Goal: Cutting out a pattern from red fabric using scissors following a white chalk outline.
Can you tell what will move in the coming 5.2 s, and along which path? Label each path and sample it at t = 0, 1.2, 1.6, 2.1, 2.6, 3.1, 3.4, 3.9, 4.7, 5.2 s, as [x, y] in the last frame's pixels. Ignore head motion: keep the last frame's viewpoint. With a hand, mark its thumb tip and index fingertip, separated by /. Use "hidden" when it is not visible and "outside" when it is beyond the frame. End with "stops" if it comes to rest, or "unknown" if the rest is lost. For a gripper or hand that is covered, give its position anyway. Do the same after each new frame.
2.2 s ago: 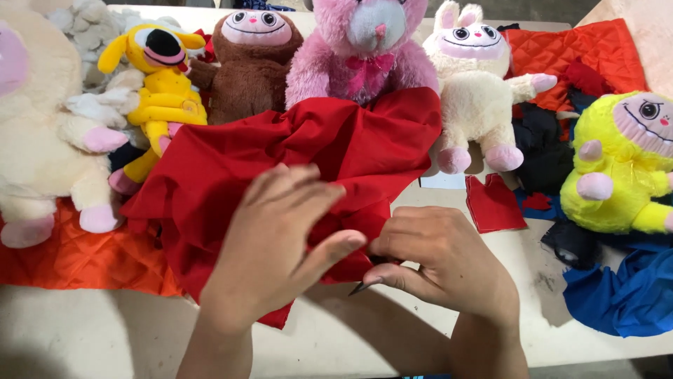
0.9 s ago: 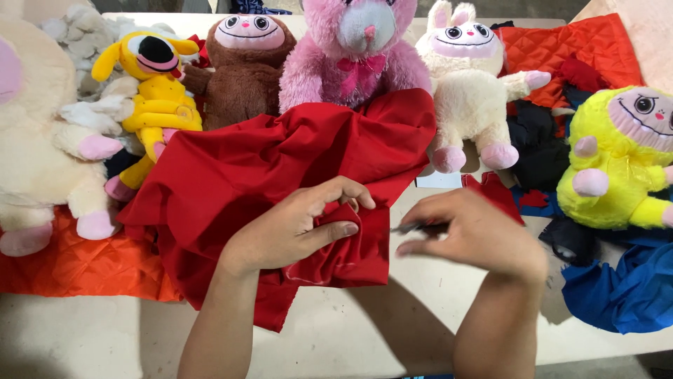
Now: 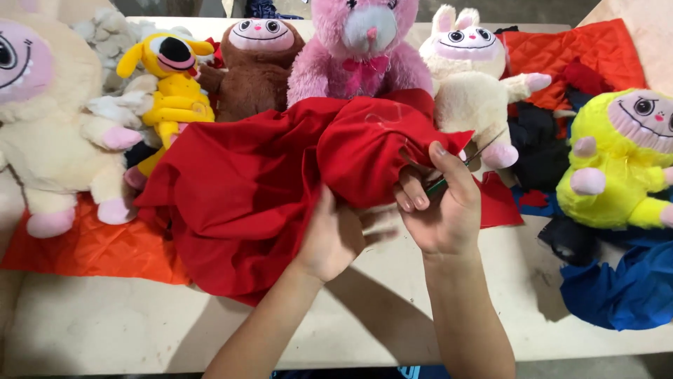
large red fabric with chalk outline: [289, 184] [285, 185] [282, 190] [282, 188] [277, 191] [279, 180] [266, 177] [268, 169] stops
small black thread snips: [450, 177] [414, 193] [410, 194] [419, 196] [454, 182] [398, 164] [362, 174] [362, 170] [362, 164] [365, 163]
left hand: [346, 180]/[379, 184] [315, 166]/[319, 166] [360, 193]/[350, 182] [357, 196]/[354, 177] [355, 186]/[341, 171] [364, 146]/[341, 128] [336, 152]/[305, 124] [344, 165]/[329, 135] [347, 177]/[340, 155] [356, 178]/[350, 157]
right hand: [434, 143]/[431, 163] [389, 184]/[395, 183] [384, 177]/[389, 183] [390, 184]/[393, 192] [443, 178]/[450, 176] [408, 166]/[378, 174] [384, 165]/[363, 202] [435, 162]/[422, 187] [375, 162]/[351, 186] [370, 158]/[344, 180]

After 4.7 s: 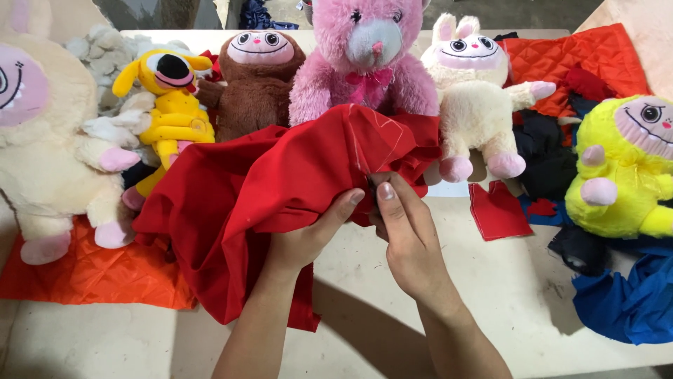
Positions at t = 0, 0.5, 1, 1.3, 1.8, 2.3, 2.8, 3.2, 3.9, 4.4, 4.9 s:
small black thread snips: [374, 187] [377, 185] [377, 192] [383, 191] [376, 194] [376, 193] [378, 190] [380, 190] [392, 187] [398, 188] [399, 188]
left hand: [358, 200]/[351, 177] [369, 202]/[362, 180] [367, 212]/[365, 189] [374, 214]/[368, 197] [370, 209]/[366, 190] [372, 210]/[370, 195] [370, 216]/[371, 182] [370, 220]/[370, 182] [380, 226]/[385, 185] [383, 234]/[386, 184] [379, 234]/[379, 185]
right hand: [388, 185]/[363, 210] [383, 181]/[355, 202] [390, 190]/[360, 209] [394, 192]/[361, 205] [392, 198]/[363, 211] [386, 189]/[358, 196] [393, 191]/[376, 181] [390, 189]/[373, 185] [404, 192]/[394, 184] [411, 185]/[378, 178] [412, 183]/[368, 180]

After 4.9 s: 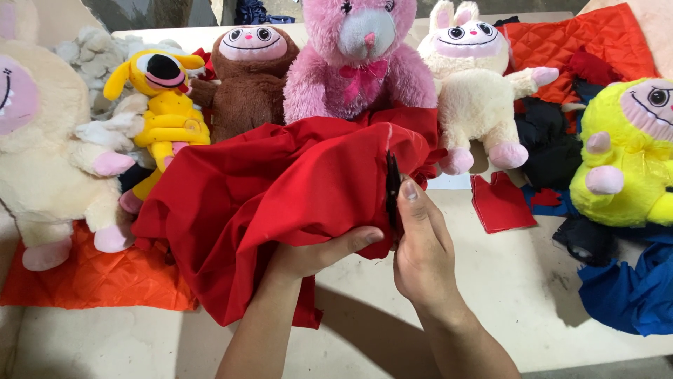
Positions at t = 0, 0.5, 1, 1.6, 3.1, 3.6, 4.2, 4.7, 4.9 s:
large red fabric with chalk outline: [279, 195] [264, 183] [264, 174] [301, 210] [305, 213] [304, 217] [300, 218] [298, 225] [289, 214]
small black thread snips: [392, 184] [427, 195] [451, 147] [480, 197] [480, 195] [466, 169] [440, 182] [454, 157] [463, 162]
left hand: [375, 231]/[374, 181] [289, 207]/[272, 228] [299, 198]/[286, 221] [334, 278]/[336, 256] [338, 219]/[305, 187] [339, 231]/[353, 201] [283, 161]/[291, 176] [280, 218]/[273, 153] [319, 231]/[323, 215]
right hand: [405, 179]/[361, 177] [377, 203]/[390, 203] [402, 158]/[413, 129] [466, 252]/[456, 224] [446, 211]/[455, 215] [425, 177]/[431, 176] [416, 190]/[418, 207] [428, 163]/[420, 160] [431, 166]/[424, 163]

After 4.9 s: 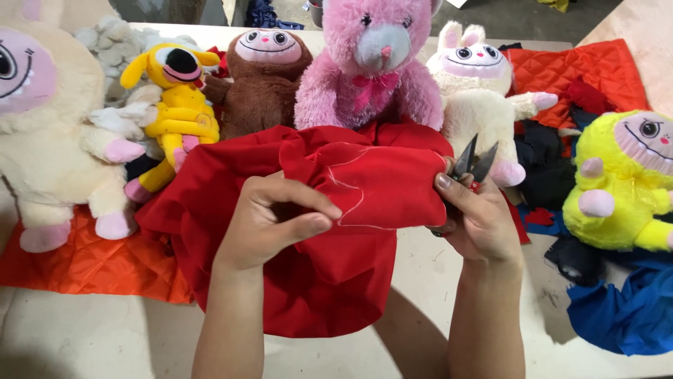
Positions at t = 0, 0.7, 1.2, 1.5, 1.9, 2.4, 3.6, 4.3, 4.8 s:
large red fabric with chalk outline: [300, 211] [302, 222] [300, 226] [302, 226] [303, 209] [302, 212] [301, 208] [300, 228] [299, 233]
small black thread snips: [468, 174] [448, 208] [405, 229] [397, 230] [389, 230] [391, 227] [383, 219] [376, 208] [369, 204]
left hand: [331, 227]/[336, 212] [321, 192]/[320, 192] [308, 197]/[300, 202] [309, 208]/[326, 214] [340, 210]/[338, 155] [344, 216]/[332, 143] [343, 206]/[324, 134] [334, 196]/[308, 124] [332, 195]/[303, 122]
right hand: [437, 175]/[430, 172] [430, 211]/[423, 199] [419, 230]/[400, 218] [403, 228]/[391, 223] [399, 222]/[396, 231] [399, 220]/[395, 230] [392, 211]/[398, 229] [387, 198]/[384, 219] [382, 197]/[378, 220]

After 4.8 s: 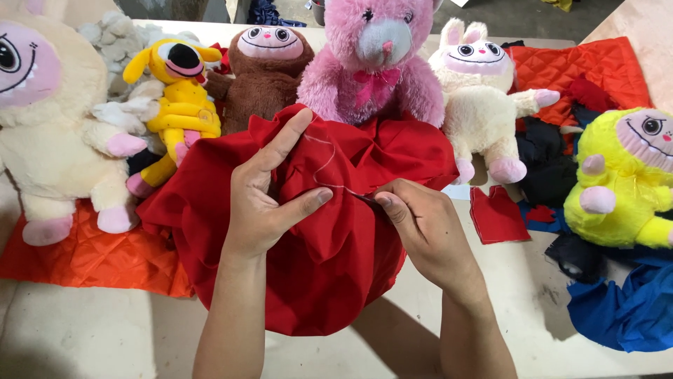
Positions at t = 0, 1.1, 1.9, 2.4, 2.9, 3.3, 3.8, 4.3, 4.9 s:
large red fabric with chalk outline: [300, 226] [299, 228] [301, 228] [302, 233] [303, 236] [307, 239] [309, 206] stops
small black thread snips: [369, 199] [368, 201] [369, 198] [371, 201] [373, 199] [373, 202] [371, 210] [372, 215] [372, 215]
left hand: [332, 189]/[304, 116] [337, 191]/[309, 119] [339, 193]/[312, 118] [344, 195]/[317, 120] [346, 198]/[322, 123] [352, 200]/[329, 124] [360, 216]/[340, 129] [366, 223]/[354, 137] [363, 224]/[352, 137]
right hand: [383, 191]/[378, 215] [381, 195]/[376, 215] [381, 191]/[381, 220] [382, 193]/[387, 224] [383, 192]/[397, 227] [384, 194]/[400, 226] [382, 201]/[406, 230] [381, 205]/[412, 234] [380, 208]/[411, 234]

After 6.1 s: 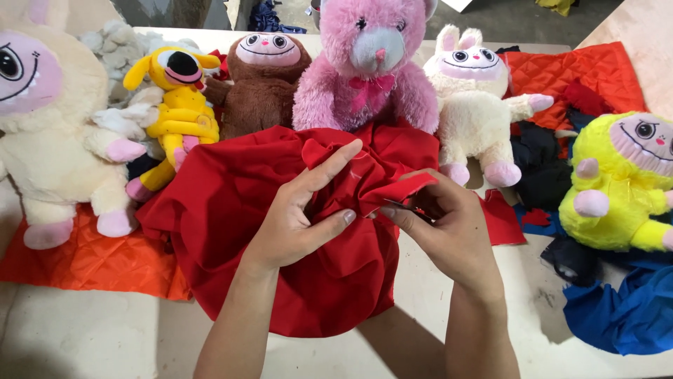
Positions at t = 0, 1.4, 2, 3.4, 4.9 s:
large red fabric with chalk outline: [316, 213] [322, 210] [270, 216] stops
small black thread snips: [410, 208] [407, 206] [485, 197] [381, 214] [370, 215]
left hand: [351, 211]/[352, 147] [364, 220]/[367, 153] [371, 220]/[361, 147] [369, 218]/[356, 144] [368, 232]/[372, 176]
right hand: [380, 209]/[383, 192] [374, 208]/[383, 191] [455, 197]/[461, 174] [377, 209]/[408, 238] [377, 212]/[391, 230]

